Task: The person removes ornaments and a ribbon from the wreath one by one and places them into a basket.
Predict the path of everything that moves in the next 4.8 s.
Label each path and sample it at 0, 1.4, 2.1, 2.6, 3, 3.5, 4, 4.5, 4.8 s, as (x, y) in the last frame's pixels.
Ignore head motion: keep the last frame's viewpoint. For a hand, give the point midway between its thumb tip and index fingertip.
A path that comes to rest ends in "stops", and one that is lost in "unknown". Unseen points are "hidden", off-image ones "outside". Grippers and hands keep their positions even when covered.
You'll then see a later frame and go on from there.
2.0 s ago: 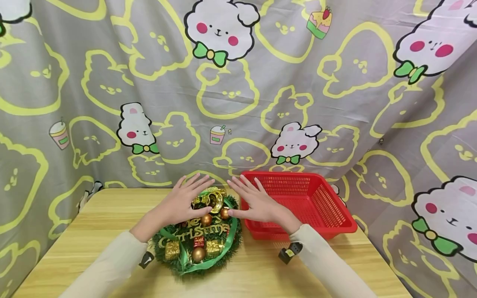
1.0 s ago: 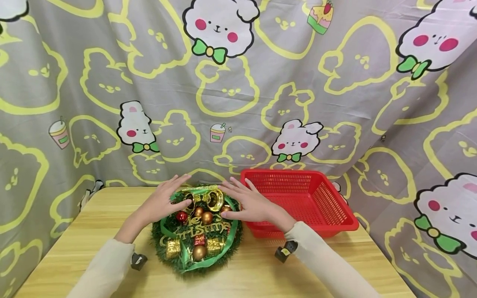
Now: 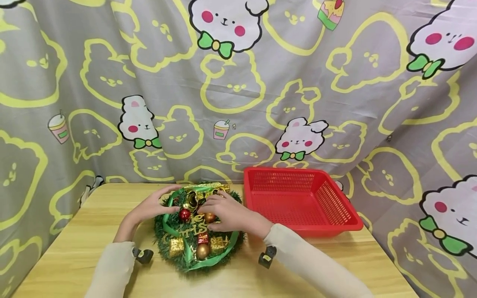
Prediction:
small gold ball ornament: (210, 218) (210, 218) (211, 217) (211, 216) (212, 213) (220, 203) (244, 180) (261, 178) (263, 181)
left hand: (179, 198) (170, 215) stops
right hand: (201, 223) (207, 221) (209, 221) (208, 219) (210, 217) (219, 208) (244, 183) (261, 180) (263, 184)

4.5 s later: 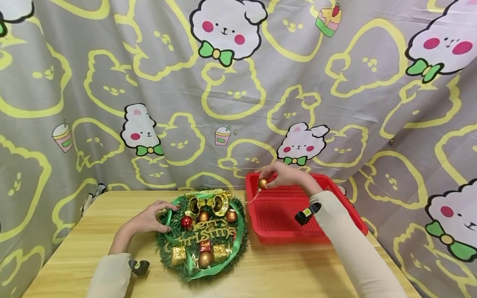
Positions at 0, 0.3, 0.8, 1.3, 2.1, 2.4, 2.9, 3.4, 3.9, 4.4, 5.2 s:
small gold ball ornament: (262, 183) (264, 187) (261, 192) (260, 197) stops
right hand: (263, 185) (265, 189) (261, 193) (260, 199) (260, 199) (260, 198) (260, 194) (242, 191) (214, 217) (199, 252) (201, 266)

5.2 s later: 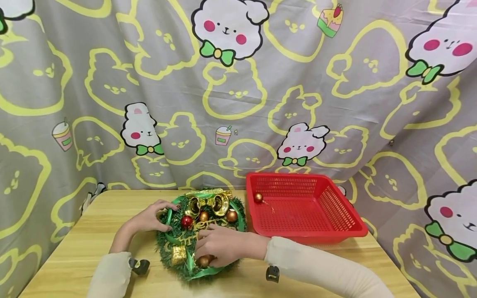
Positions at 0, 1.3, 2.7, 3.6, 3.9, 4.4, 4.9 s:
small gold ball ornament: (204, 261) (201, 256) (219, 215) (261, 181) (269, 182) (273, 183) (271, 189)
right hand: (202, 265) (199, 260) (217, 219) (260, 183) (270, 186) (272, 187) (271, 191)

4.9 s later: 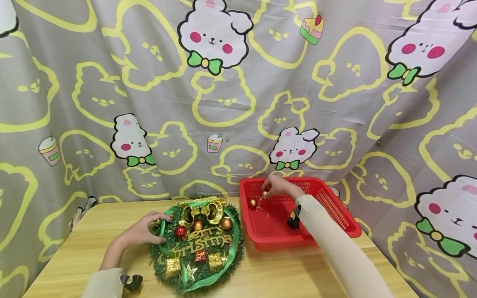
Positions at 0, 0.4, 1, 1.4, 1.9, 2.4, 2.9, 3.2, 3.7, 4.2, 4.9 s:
small gold ball ornament: (265, 194) (264, 200) (264, 202) stops
right hand: (264, 195) (262, 201) (263, 205) (264, 205) (262, 205) (261, 205) (258, 199) (249, 194) (229, 199) (219, 215) (219, 223)

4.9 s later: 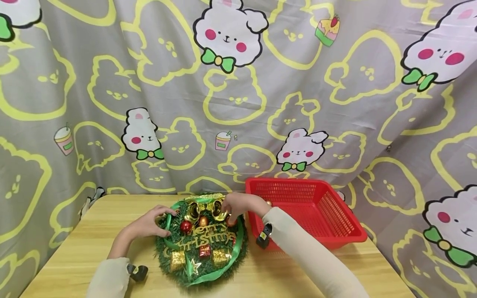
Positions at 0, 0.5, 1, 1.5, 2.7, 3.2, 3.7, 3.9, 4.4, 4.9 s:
small gold ball ornament: (231, 221) (230, 221) (230, 221) (228, 220) (234, 210) (254, 196) (273, 191) (277, 190) (279, 193) (277, 197)
right hand: (225, 220) (227, 222) (227, 225) (225, 224) (232, 212) (254, 199) (273, 193) (276, 192) (279, 196) (277, 199)

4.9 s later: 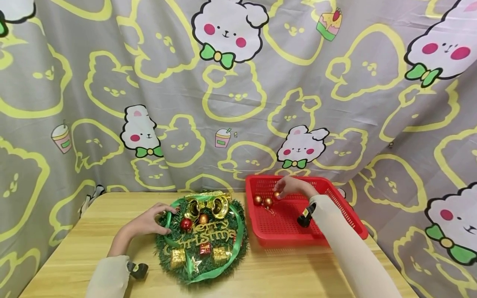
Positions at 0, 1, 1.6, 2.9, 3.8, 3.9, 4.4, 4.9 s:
right hand: (277, 197) (276, 202) (275, 203) (275, 195) (240, 182) (235, 182) (207, 197) (189, 213)

